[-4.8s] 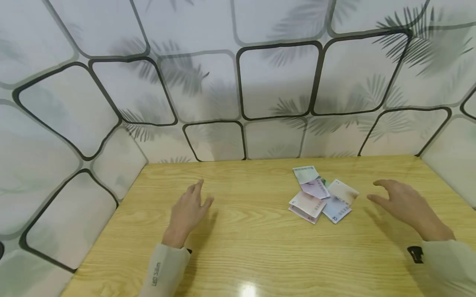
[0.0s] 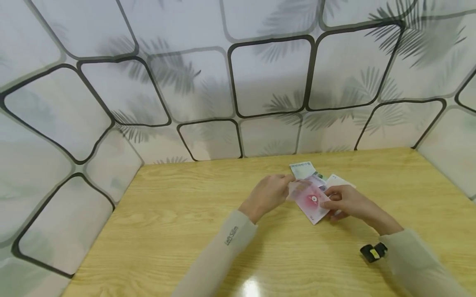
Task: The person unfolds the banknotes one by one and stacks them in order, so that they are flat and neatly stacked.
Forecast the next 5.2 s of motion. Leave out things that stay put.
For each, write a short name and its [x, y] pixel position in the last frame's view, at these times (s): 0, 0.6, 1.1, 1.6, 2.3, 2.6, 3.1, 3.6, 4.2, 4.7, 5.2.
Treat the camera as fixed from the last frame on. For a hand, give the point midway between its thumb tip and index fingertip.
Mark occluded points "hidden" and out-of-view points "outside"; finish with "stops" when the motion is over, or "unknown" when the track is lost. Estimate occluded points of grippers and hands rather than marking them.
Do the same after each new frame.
pink 100 banknote: [310, 200] [307, 191] [302, 190] [293, 191] [286, 192] [283, 194] [279, 196] [274, 199] [271, 209] [271, 212] [269, 218]
left hand: [290, 184] [280, 183] [273, 185] [263, 186] [255, 189] [253, 192] [249, 194] [244, 199] [243, 209] stops
right hand: [320, 204] [324, 196] [325, 189] [320, 190] [314, 191] [311, 193] [307, 194] [302, 196] [299, 205] [300, 212] [296, 215]

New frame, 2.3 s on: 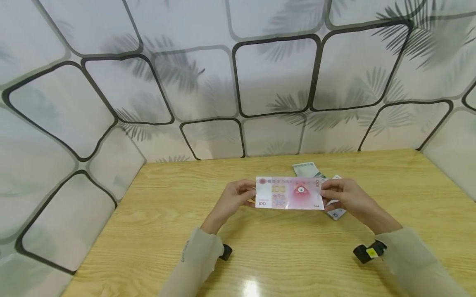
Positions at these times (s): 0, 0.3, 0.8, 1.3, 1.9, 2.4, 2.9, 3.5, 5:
pink 100 banknote: [289, 193] [288, 195] [281, 196] [274, 198] [273, 206] [275, 210] [273, 215] [269, 212] [283, 210]
left hand: [258, 189] [256, 192] [252, 194] [247, 199] [245, 209] [246, 210] [246, 209] [242, 209] [243, 195]
right hand: [317, 192] [315, 193] [311, 195] [305, 197] [302, 206] [303, 213] [299, 216] [294, 214] [308, 193]

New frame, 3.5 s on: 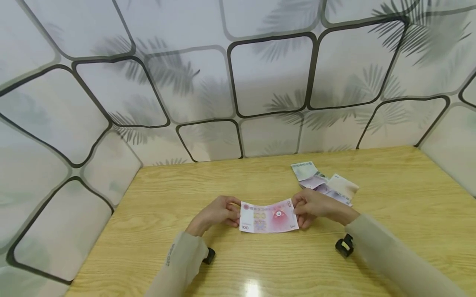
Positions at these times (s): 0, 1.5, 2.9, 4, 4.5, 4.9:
pink 100 banknote: [268, 218] [289, 215] stops
left hand: [241, 211] [242, 197] [278, 172] [290, 168] [292, 165] [289, 161]
right hand: [294, 214] [307, 193] [323, 162] [313, 165] [311, 160] [306, 157]

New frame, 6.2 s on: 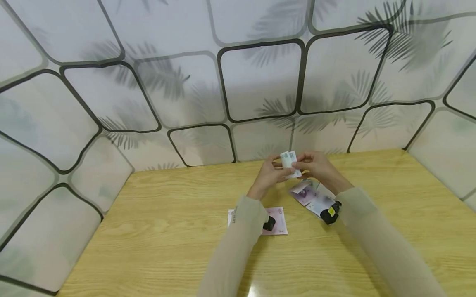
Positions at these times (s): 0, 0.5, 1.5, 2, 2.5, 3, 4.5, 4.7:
green 50 banknote: [290, 163] [288, 164] [277, 168] [274, 175] [269, 183] [265, 188] [259, 206] [258, 209]
left hand: [287, 161] [285, 161] [252, 167] [246, 172] [240, 180] [237, 183] [231, 199] [231, 202]
right hand: [293, 164] [296, 161] [301, 164] [300, 172] [296, 180] [288, 178] [283, 197] [282, 201]

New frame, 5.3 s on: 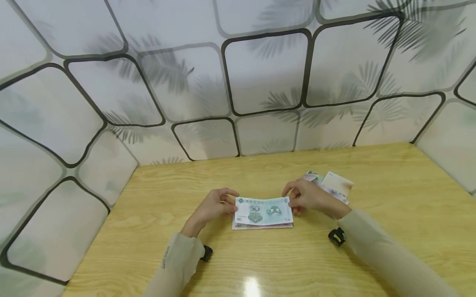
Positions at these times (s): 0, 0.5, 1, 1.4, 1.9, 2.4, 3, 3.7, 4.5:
pink 100 banknote: [263, 227] [263, 227] [272, 229] [276, 228] [275, 225] [273, 218] [276, 215] [268, 219] [268, 219]
left hand: [238, 202] [237, 202] [236, 205] [236, 201] [237, 197] [236, 200] [234, 202] [242, 195] [283, 187]
right hand: [284, 201] [284, 201] [283, 204] [284, 203] [286, 200] [284, 192] [280, 189] [316, 168] [343, 173]

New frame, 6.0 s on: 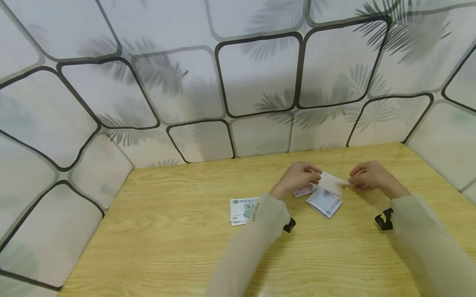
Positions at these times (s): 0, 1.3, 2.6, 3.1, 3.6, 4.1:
beige 20 banknote: [332, 184] [332, 184] [329, 183] [338, 179] [338, 190] [334, 174]
left hand: [320, 174] [320, 176] [337, 165] [324, 164] [330, 173] [319, 162]
right hand: [350, 179] [348, 179] [339, 168] [354, 166] [340, 168] [335, 174]

